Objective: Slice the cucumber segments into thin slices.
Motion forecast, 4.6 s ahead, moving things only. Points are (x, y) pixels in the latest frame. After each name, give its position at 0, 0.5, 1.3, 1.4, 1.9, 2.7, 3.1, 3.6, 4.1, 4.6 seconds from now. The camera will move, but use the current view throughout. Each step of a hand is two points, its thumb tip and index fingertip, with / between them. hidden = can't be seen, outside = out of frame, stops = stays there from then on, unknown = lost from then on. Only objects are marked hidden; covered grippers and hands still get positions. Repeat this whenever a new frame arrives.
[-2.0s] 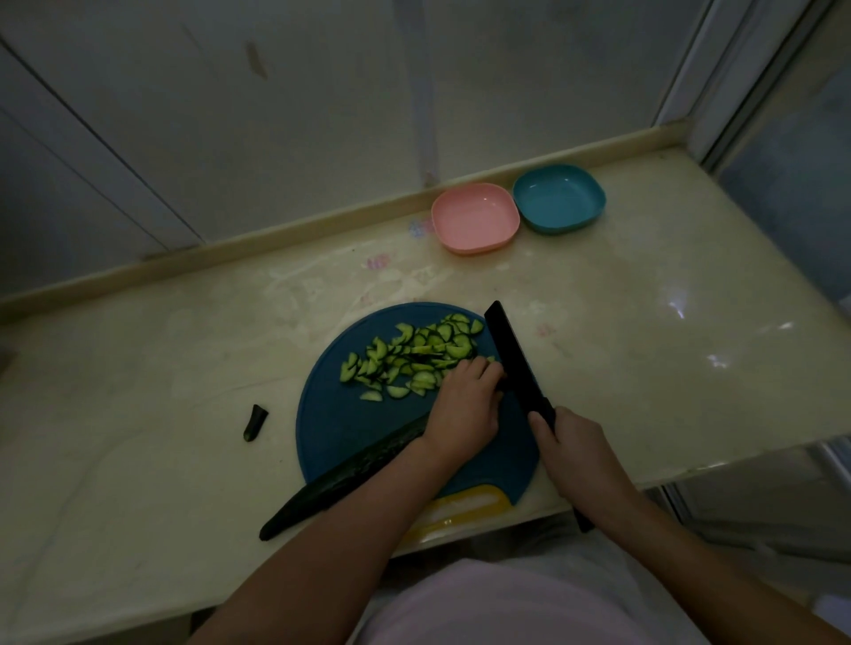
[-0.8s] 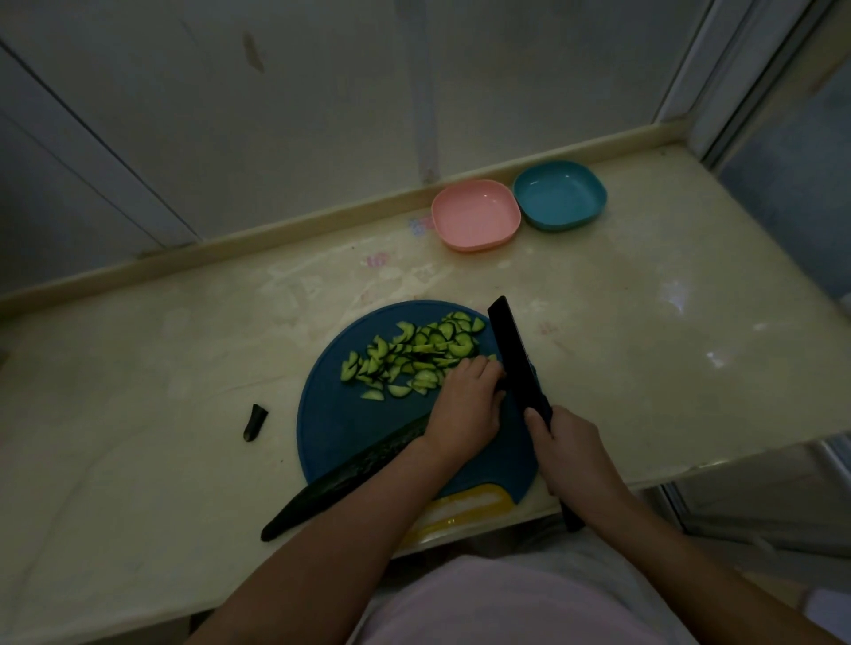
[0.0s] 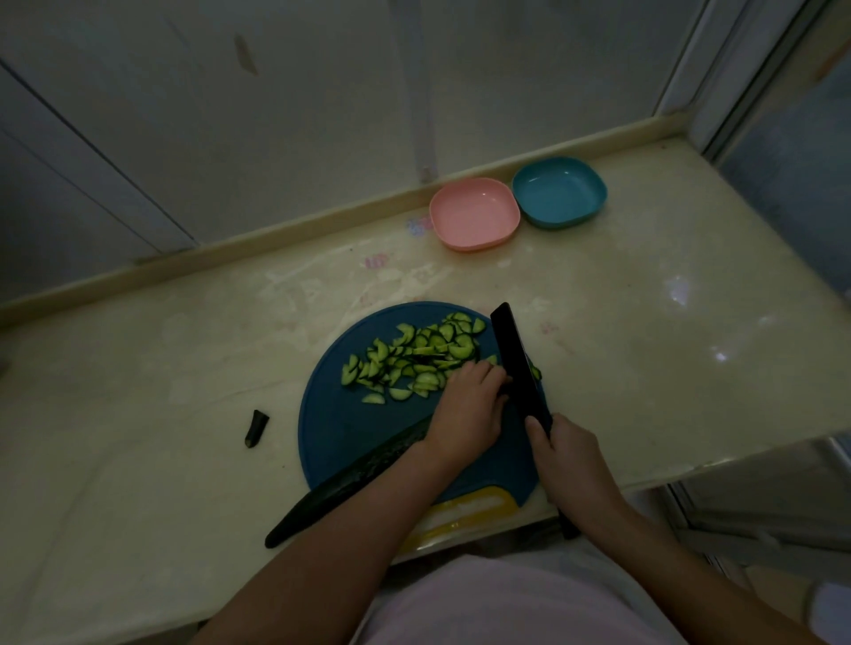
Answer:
black kitchen knife: (525, 388) (529, 391) (526, 391) (529, 393) (531, 394) (522, 386) (527, 388) (521, 388) (522, 372) (461, 331)
left hand: (498, 396)/(502, 386) (500, 393)/(499, 385) (503, 397)/(504, 383) (503, 397)/(505, 382) (504, 394)/(503, 381) (503, 398)/(502, 386) (504, 394)/(501, 382) (503, 396)/(499, 386) (496, 394)/(497, 369) (476, 403)/(438, 303)
right hand: (530, 413)/(538, 446) (534, 418)/(542, 452) (531, 417)/(540, 451) (534, 419)/(544, 453) (536, 422)/(544, 457) (526, 415)/(531, 442) (532, 417)/(539, 447) (528, 417)/(533, 442) (528, 400)/(536, 424) (530, 399)/(518, 367)

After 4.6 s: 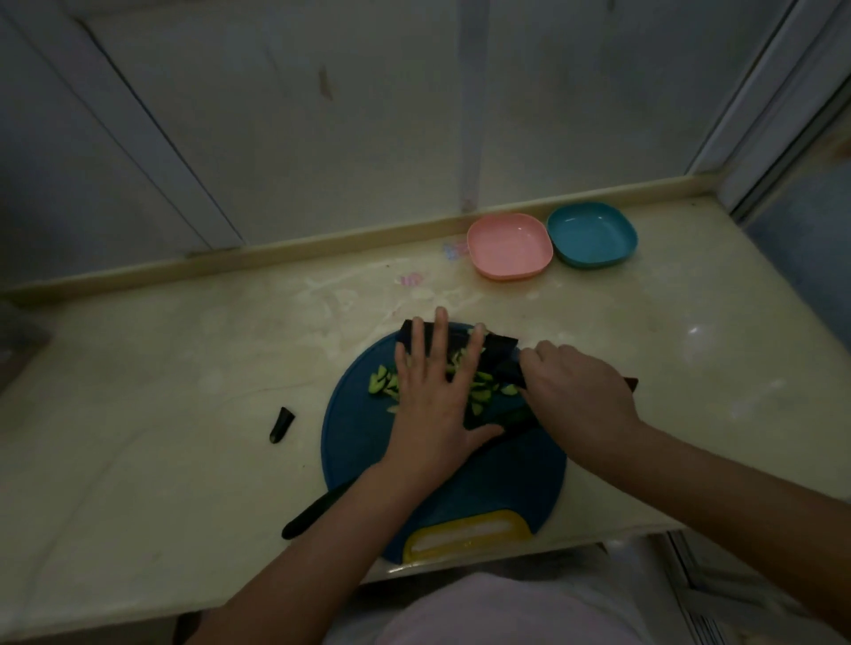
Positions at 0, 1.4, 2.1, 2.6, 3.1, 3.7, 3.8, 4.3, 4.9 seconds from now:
black kitchen knife: (495, 354) (589, 365) (600, 357) (586, 391) (575, 415) (569, 410) (570, 411) (573, 412) (556, 410)
long dark green cucumber: (406, 468) (406, 468) (406, 468) (406, 468) (413, 465) (431, 456) stops
left hand: (503, 424)/(480, 324) (459, 370)/(440, 339) (536, 390)/(536, 377) (524, 381)/(520, 364) (504, 441)/(521, 411) (537, 409)/(541, 389) (536, 411)/(540, 394) (533, 413)/(541, 393) (524, 416)/(530, 402)
right hand: (555, 426)/(548, 393) (618, 392)/(630, 399) (621, 389)/(629, 403) (598, 415)/(613, 442) (582, 450)/(592, 479) (581, 437)/(589, 476) (582, 437)/(592, 476) (586, 439)/(596, 480) (562, 440)/(569, 475)

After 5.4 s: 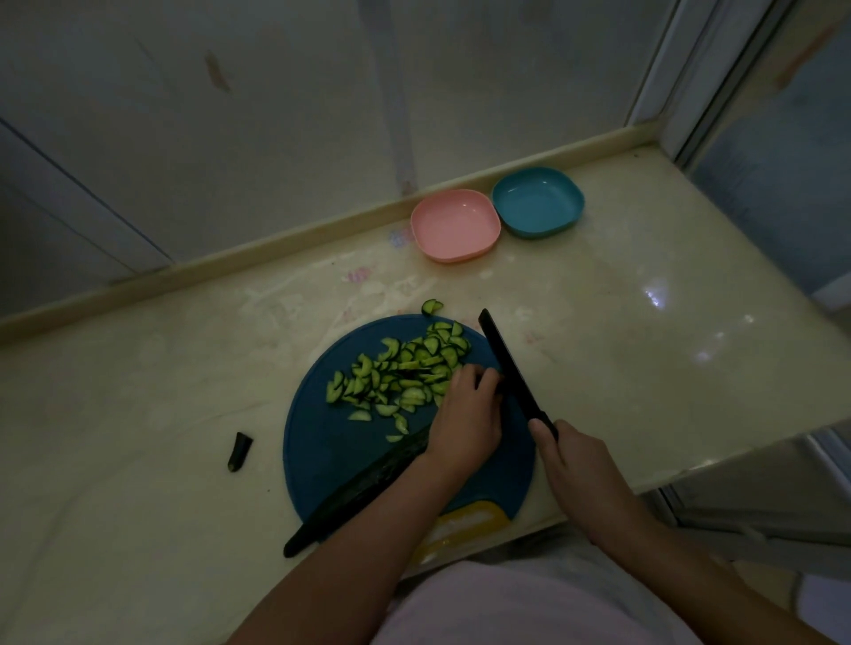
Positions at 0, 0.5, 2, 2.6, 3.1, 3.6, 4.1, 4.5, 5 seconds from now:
left hand: (494, 394)/(494, 380) (492, 395)/(493, 383) (405, 311)/(399, 301) (486, 405)/(496, 372) stops

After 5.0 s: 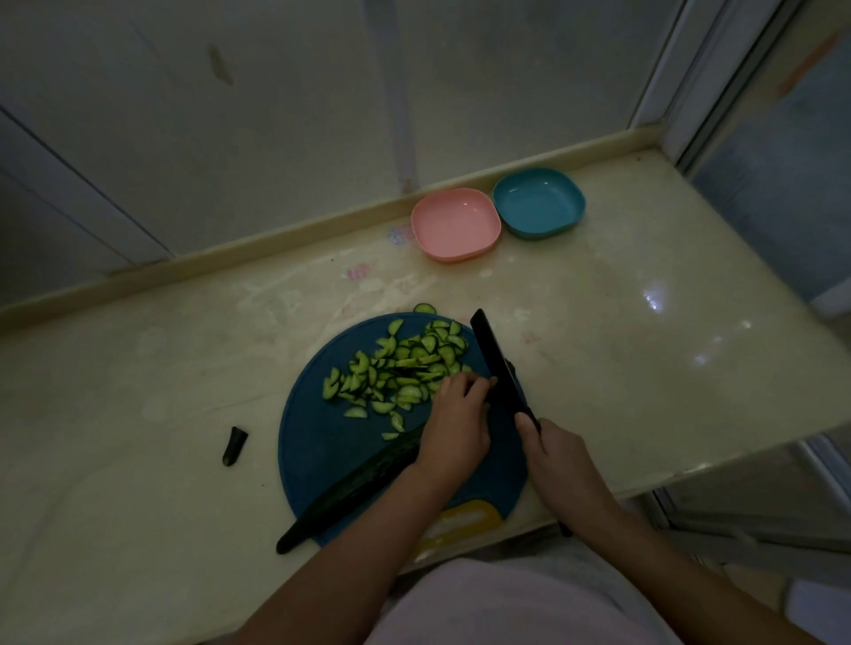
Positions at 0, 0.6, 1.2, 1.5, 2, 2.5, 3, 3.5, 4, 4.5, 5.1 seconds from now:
black kitchen knife: (508, 387) (508, 392) (506, 389) (504, 390) (500, 389) (502, 392) (497, 390) (502, 396) (495, 395) (502, 403) (498, 402)
left hand: (479, 404)/(489, 377) (481, 402)/(487, 381) (481, 399)/(487, 381) (480, 401)/(485, 387) (479, 401)/(485, 385) (480, 400)/(483, 390) (479, 401)/(482, 389) (479, 400)/(482, 389) (477, 401)/(481, 389) (479, 400)/(479, 393) (478, 404)/(482, 386)
right hand: (519, 412)/(523, 453) (521, 419)/(528, 461) (519, 416)/(524, 455) (517, 418)/(522, 458) (511, 414)/(515, 454) (517, 421)/(522, 463) (508, 418)/(511, 455) (516, 423)/(519, 464) (505, 423)/(507, 463) (511, 434)/(514, 474) (506, 429)/(508, 469)

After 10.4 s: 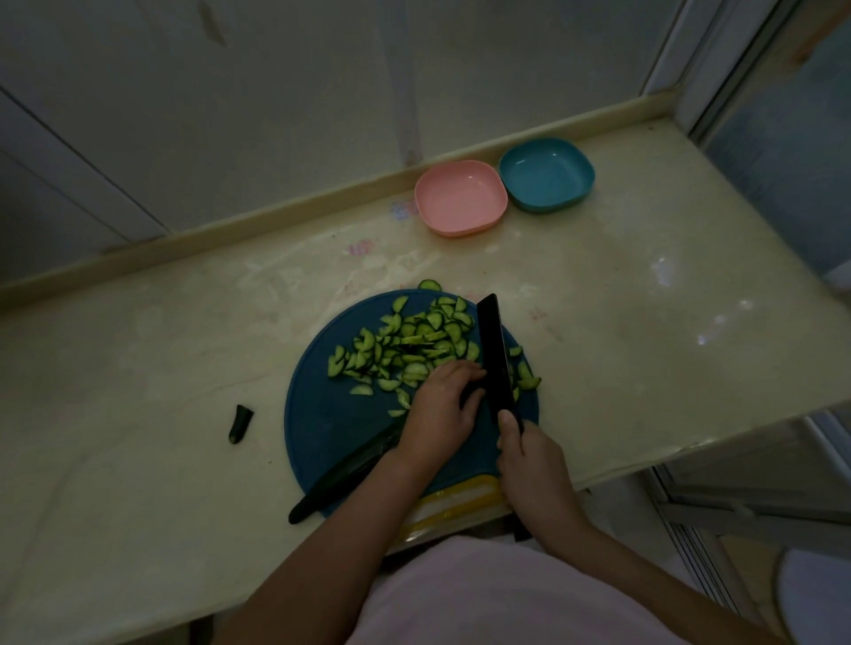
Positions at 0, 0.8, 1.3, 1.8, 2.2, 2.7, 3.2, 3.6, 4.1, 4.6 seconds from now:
black kitchen knife: (499, 382) (502, 356) (473, 329) (466, 347) (498, 359) (572, 290) (562, 311) (542, 348) (545, 364) (537, 377)
long dark green cucumber: (378, 446) (381, 450) (415, 455) (415, 455) (415, 455) (415, 455) (415, 455) (415, 455) (415, 455) (408, 481)
small bunch of cucumber slices: (524, 376) (524, 376) (524, 376) (524, 376) (524, 376) (530, 377) (500, 371) (469, 338) hidden hidden
left hand: (479, 391)/(481, 373) (487, 407)/(494, 384) (505, 399)/(490, 287) (454, 393)/(427, 318) (427, 378)/(382, 332) (525, 370)/(524, 340) (498, 366)/(500, 359) (465, 357)/(468, 352) (464, 366)/(469, 362) (489, 414)/(491, 388)
right hand: (506, 409)/(495, 445) (511, 391)/(510, 433) (483, 346)/(505, 324) (504, 396)/(522, 370) (523, 387)/(550, 361) (590, 313)/(612, 343) (577, 330)/(594, 363) (557, 366)/(579, 399) (559, 384)/(576, 418) (549, 401)/(558, 437)

